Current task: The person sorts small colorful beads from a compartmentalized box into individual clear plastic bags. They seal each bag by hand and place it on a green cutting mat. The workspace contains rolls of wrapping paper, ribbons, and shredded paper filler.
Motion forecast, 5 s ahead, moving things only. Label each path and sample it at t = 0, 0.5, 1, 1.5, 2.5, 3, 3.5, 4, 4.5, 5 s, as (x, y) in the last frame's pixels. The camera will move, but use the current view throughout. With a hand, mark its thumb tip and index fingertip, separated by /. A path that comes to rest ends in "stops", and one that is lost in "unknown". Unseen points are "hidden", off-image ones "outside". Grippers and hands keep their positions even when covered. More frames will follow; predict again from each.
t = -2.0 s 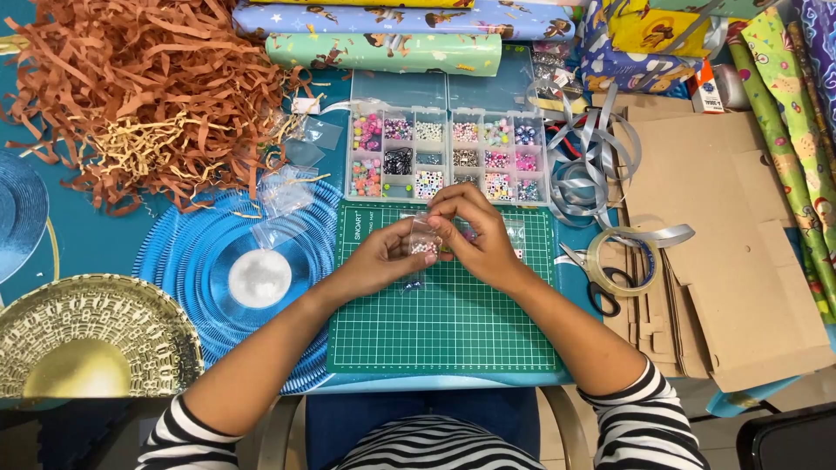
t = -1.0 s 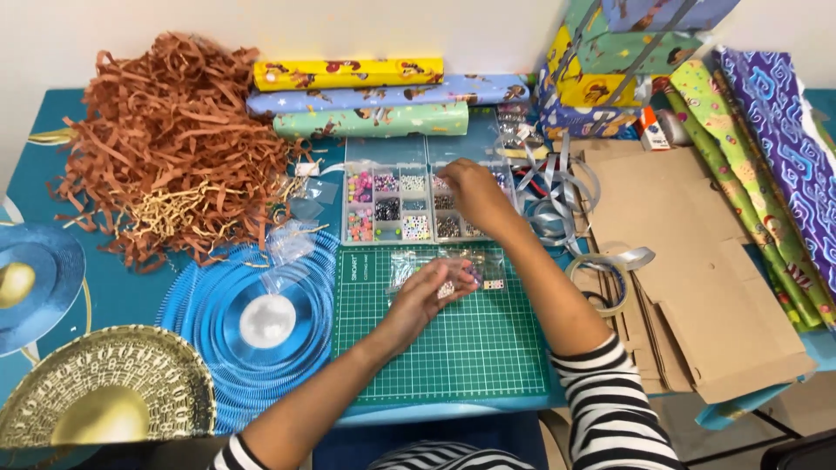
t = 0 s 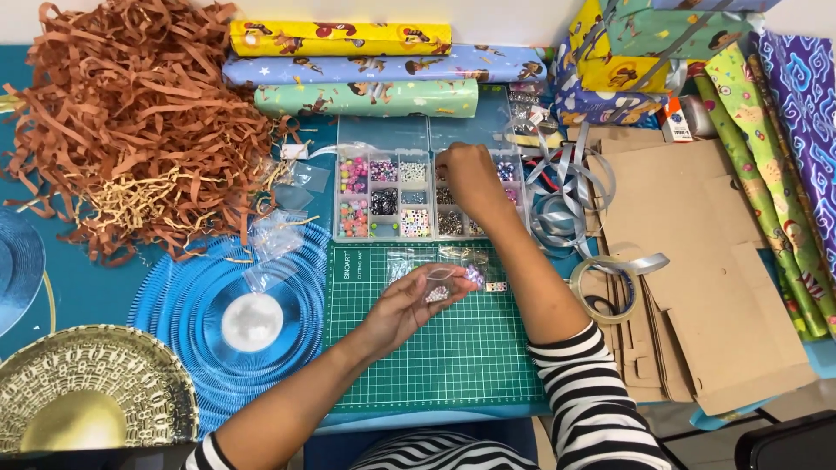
small clear bag of pink and white beads: (438, 289) (424, 273) (406, 259) (418, 265) stops
left hand: (424, 273)/(464, 268) (404, 258)/(443, 253) (390, 246)/(427, 239) (401, 252)/(436, 247) (401, 252)/(432, 248) (402, 254)/(431, 248) (402, 254)/(434, 242) (402, 255)/(435, 244) stops
right hand: (438, 174)/(437, 173) (442, 165)/(437, 157) (438, 204)/(432, 195) (427, 249)/(416, 242) (428, 257)/(415, 247) (423, 257)/(411, 249) (425, 255)/(410, 256) (422, 255)/(410, 248) (420, 250)/(409, 247) (423, 257)/(421, 248)

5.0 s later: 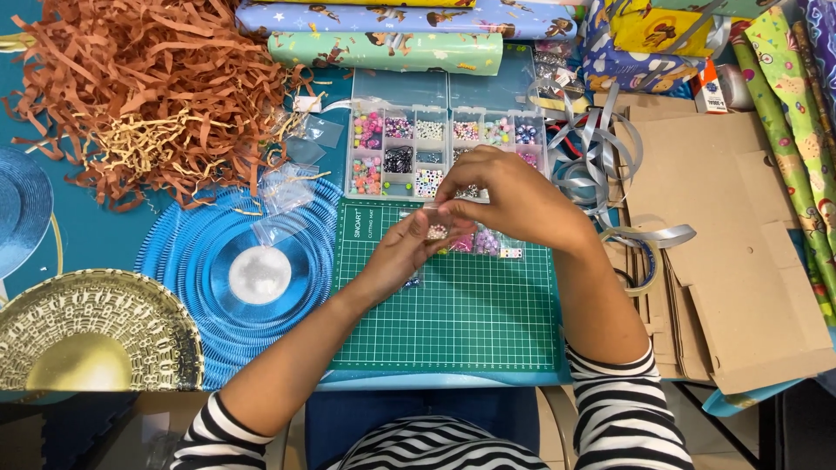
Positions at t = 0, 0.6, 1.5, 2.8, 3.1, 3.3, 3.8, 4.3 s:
left hand: (421, 210)/(460, 207) (454, 237)/(467, 211) (405, 202)/(468, 217) (403, 198)/(454, 211) (406, 199)/(456, 213) stops
right hand: (444, 211)/(442, 201) (448, 201)/(447, 195) (440, 211)/(437, 199) (477, 140)/(458, 138) (485, 146)/(459, 143) (470, 144)/(455, 147) (463, 145)/(458, 141) (458, 137)/(453, 135)

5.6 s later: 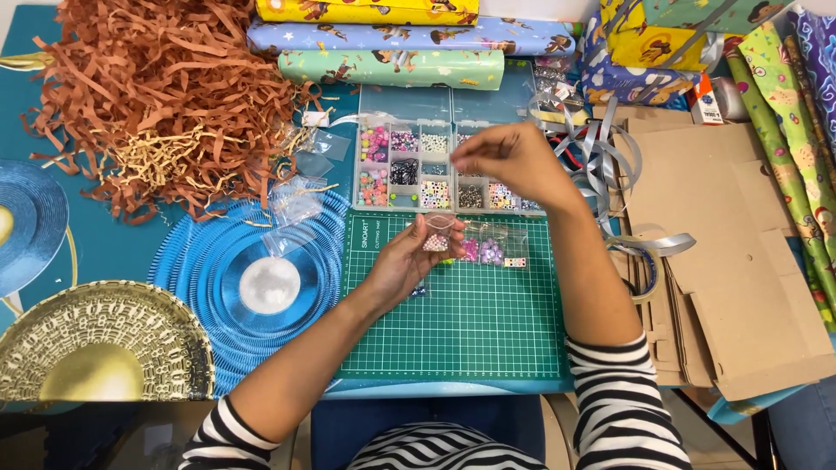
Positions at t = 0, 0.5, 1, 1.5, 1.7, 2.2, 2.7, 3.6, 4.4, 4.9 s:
left hand: (415, 212)/(459, 222) (419, 214)/(459, 220) (423, 216)/(461, 221) (423, 216)/(462, 219) (423, 217)/(462, 221) (425, 221)/(462, 222) (426, 221)/(462, 221) (414, 213)/(448, 206) (461, 245)/(473, 221) (435, 227)/(447, 205)
right hand: (458, 168)/(451, 155) (453, 211)/(440, 210) (449, 218)/(440, 212) (448, 218)/(442, 214) (450, 213)/(442, 214) (453, 219)/(443, 222) (465, 216)/(444, 229) (447, 247)/(447, 244) (460, 217)/(462, 213) (467, 170)/(460, 165)

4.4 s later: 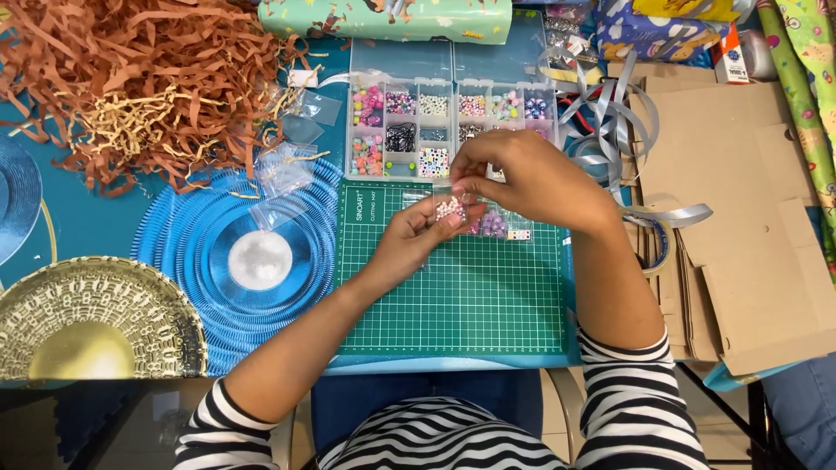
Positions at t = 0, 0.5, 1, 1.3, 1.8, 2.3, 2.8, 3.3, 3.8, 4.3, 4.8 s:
small clear bag of pink and white beads: (449, 205) (424, 198) (428, 201) (432, 201) (435, 201) (440, 207) (443, 212) (443, 214) (452, 206) (455, 207) (460, 202)
left hand: (461, 218)/(473, 192) (433, 199)/(445, 175) (410, 182)/(454, 179) (415, 185)/(453, 178) (420, 187)/(455, 175) (423, 192)/(457, 187) (427, 195)/(461, 188) (429, 199)/(463, 189) (457, 219)/(474, 189) (452, 222)/(448, 198) (457, 219)/(459, 212)
right hand: (460, 188)/(461, 184) (468, 136)/(460, 130) (486, 125)/(464, 124) (469, 113)/(465, 117) (466, 105)/(464, 104) (455, 184)/(447, 181) (457, 189)/(450, 197) (449, 194)/(442, 185) (452, 183)/(446, 163) (461, 222)/(463, 198) (467, 212)/(465, 203)

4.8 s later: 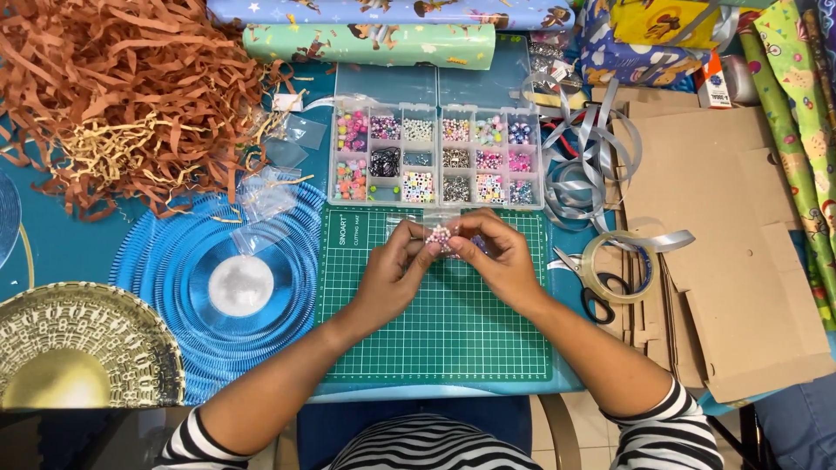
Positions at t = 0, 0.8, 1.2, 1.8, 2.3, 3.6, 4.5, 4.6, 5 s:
small clear bag of pink and white beads: (440, 231) (438, 231) (443, 233) (443, 235) (446, 240) (447, 238) (441, 251) stops
right hand: (448, 241)/(446, 232) (439, 251)/(448, 228) (446, 247)/(453, 231) (446, 242)/(447, 232) (448, 241)/(449, 233) (460, 225)/(458, 218) (453, 242)/(453, 239) stops

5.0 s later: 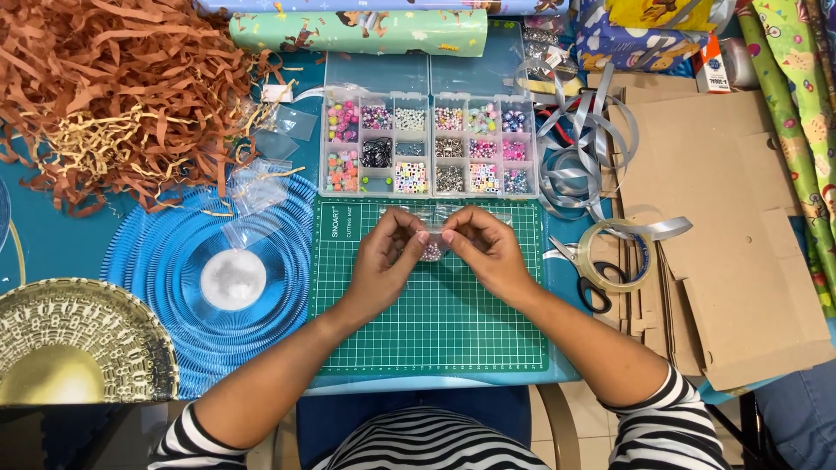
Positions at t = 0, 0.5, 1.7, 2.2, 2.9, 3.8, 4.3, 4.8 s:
small clear bag of pink and white beads: (432, 245) (432, 252) (434, 258) (430, 257) (426, 259) (435, 262) (421, 264) (419, 269)
left hand: (423, 235)/(421, 234) (428, 232)/(427, 234) (429, 241)/(430, 246) (428, 232)/(429, 241) (423, 235)/(427, 244) (431, 243)/(431, 251) (394, 225)/(394, 224) (386, 283)/(389, 252)
right hand: (444, 232)/(441, 230) (439, 234)/(438, 232) (433, 241)/(433, 239) (437, 237)/(433, 236) (436, 234)/(434, 243) (437, 244)/(440, 262) (430, 249)/(425, 246) (424, 259)/(418, 245)

